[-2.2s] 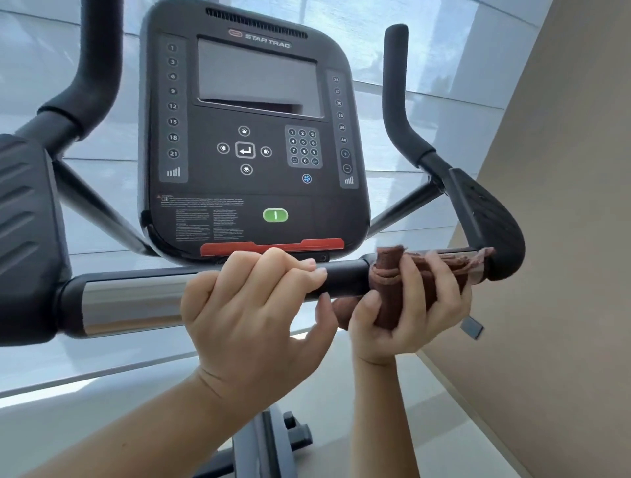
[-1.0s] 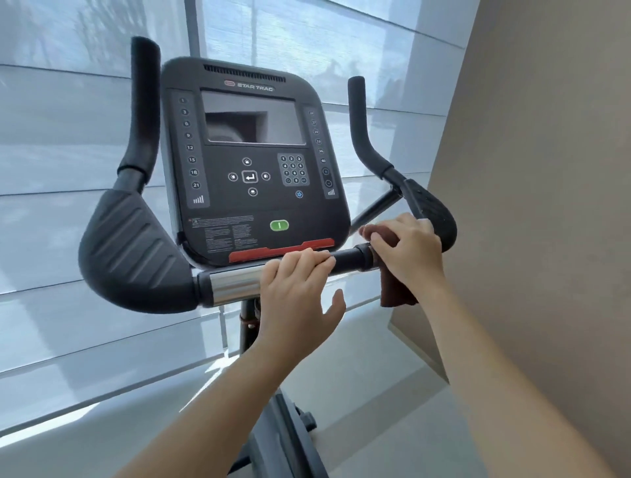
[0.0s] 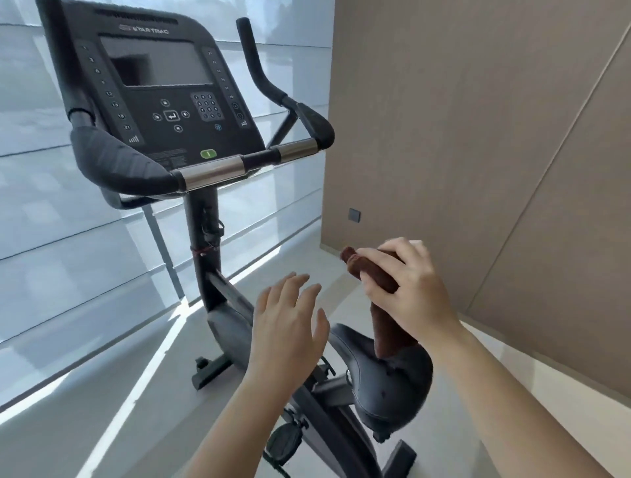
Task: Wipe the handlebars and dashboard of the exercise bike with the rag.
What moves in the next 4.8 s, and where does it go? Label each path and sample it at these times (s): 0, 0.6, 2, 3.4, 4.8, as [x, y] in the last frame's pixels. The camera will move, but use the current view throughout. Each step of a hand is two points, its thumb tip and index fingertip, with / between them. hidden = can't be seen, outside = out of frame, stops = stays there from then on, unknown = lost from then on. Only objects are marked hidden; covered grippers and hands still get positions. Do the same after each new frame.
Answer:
brown rag: [385, 301] outside [498, 172] [329, 129] [322, 122]
left hand: [318, 315]/[314, 291] [544, 321]/[543, 299] [458, 186]/[456, 173] [324, 142]/[310, 140] [326, 140]/[313, 143]
right hand: [365, 266]/[359, 249] outside/[623, 286] [492, 157]/[481, 153] [315, 122]/[304, 115] [307, 118]/[297, 107]

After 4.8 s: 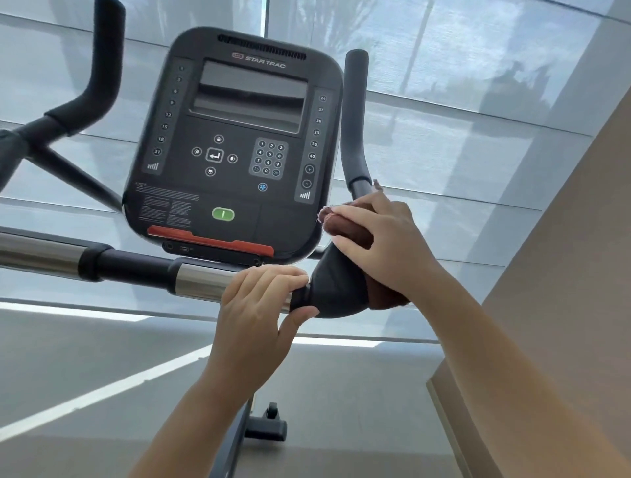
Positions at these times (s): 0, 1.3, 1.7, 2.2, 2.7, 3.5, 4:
brown rag: [367, 251] [394, 260] [372, 300] [358, 298] [350, 301] [389, 294] [412, 270]
left hand: [314, 298]/[300, 284] [324, 305]/[299, 287] [334, 303]/[302, 285] [320, 308]/[303, 283] [324, 304]/[303, 282] [327, 304]/[303, 291] [343, 281]/[300, 285]
right hand: [331, 232]/[327, 204] [381, 236]/[374, 219] [365, 281]/[374, 260] [346, 281]/[356, 264] [340, 280]/[352, 266] [376, 265]/[376, 245] [393, 243]/[392, 221]

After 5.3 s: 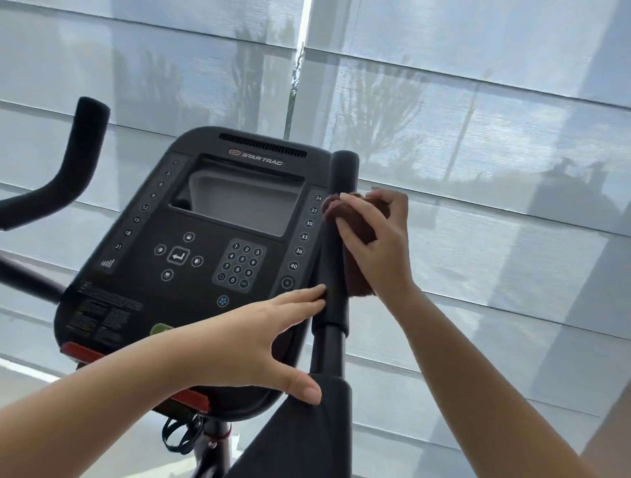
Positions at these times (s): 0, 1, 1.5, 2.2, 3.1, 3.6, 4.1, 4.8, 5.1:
brown rag: [355, 241] [361, 361] [363, 408] [351, 236] [345, 268] [322, 234] [345, 328] outside outside
left hand: [325, 403]/[341, 288] [306, 413]/[337, 305] [302, 420]/[330, 371] [291, 424]/[316, 381] [296, 415]/[315, 374] [294, 414]/[312, 375] [296, 413]/[321, 373] outside/[290, 458] outside
right hand: [340, 221]/[342, 197] [333, 319]/[324, 295] [326, 352]/[312, 331] [327, 212]/[325, 190] [316, 251]/[321, 239] [307, 210]/[319, 202] [315, 298]/[302, 287] [325, 428]/[319, 414] outside

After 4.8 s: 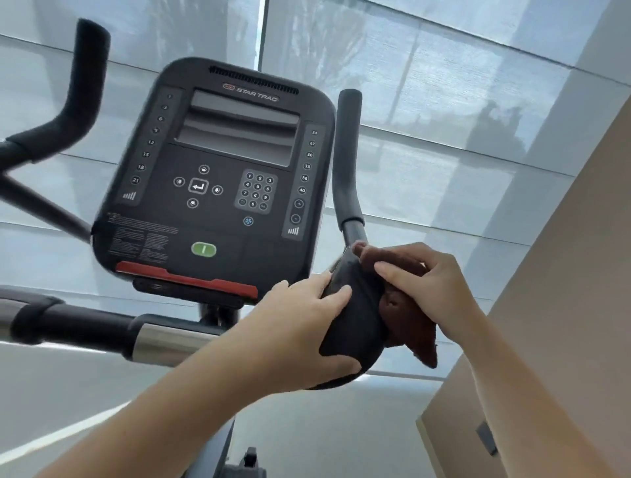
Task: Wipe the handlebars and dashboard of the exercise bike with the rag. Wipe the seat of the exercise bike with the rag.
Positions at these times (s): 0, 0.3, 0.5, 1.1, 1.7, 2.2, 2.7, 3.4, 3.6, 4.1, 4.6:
brown rag: [401, 303] [409, 360] [407, 311] [387, 360] outside hidden hidden hidden hidden hidden hidden
left hand: [364, 356]/[360, 277] [334, 378]/[327, 321] [327, 382]/[326, 332] [333, 409]/[327, 357] outside unknown
right hand: [375, 263]/[375, 253] [376, 321]/[375, 300] [377, 274]/[379, 257] [366, 324]/[369, 297] outside unknown

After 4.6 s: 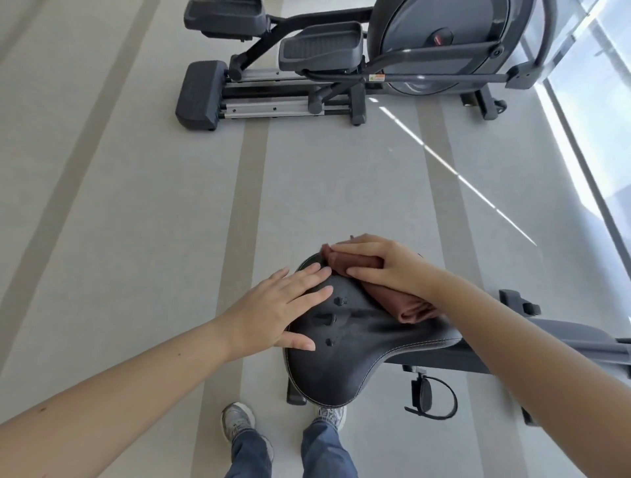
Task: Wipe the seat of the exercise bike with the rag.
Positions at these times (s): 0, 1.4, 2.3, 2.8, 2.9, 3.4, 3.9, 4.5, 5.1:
brown rag: [380, 283] [345, 400] [400, 341] [370, 351] [369, 351] [368, 352] [381, 335] [370, 332] [339, 339]
left hand: [315, 344]/[325, 287] [292, 330]/[339, 290] [293, 313]/[344, 294] [292, 306]/[344, 294] [292, 305]/[342, 293] [299, 308]/[352, 296] [298, 271]/[328, 272] [304, 259]/[328, 270] [344, 275]/[374, 305]
right hand: [345, 271]/[328, 245] [353, 358]/[378, 342] [410, 313]/[445, 305] [394, 320]/[429, 320] [389, 316]/[424, 317] [398, 312]/[432, 316] [398, 295]/[434, 292] [405, 299]/[443, 311] [377, 325]/[410, 353]

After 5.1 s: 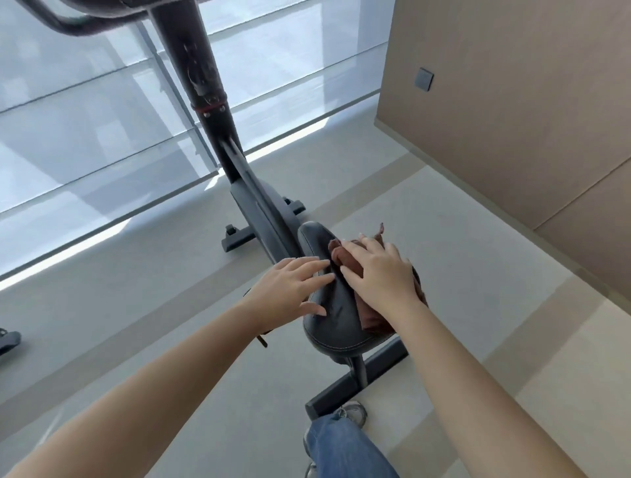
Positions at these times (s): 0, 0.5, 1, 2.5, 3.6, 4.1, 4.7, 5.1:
brown rag: [370, 284] [389, 290] [406, 287] [336, 325] [347, 322] [335, 320] [339, 299] [338, 308]
left hand: [324, 311]/[332, 274] [331, 305]/[346, 264] [328, 309]/[342, 269] [326, 306]/[340, 270] [299, 260]/[311, 246] [310, 250]/[313, 245] stops
right hand: [344, 263]/[345, 237] [375, 267]/[378, 243] [387, 260]/[384, 241] [346, 309]/[373, 311] [353, 292]/[373, 284] [330, 297]/[347, 285] [333, 261]/[356, 252] [329, 276]/[355, 264]

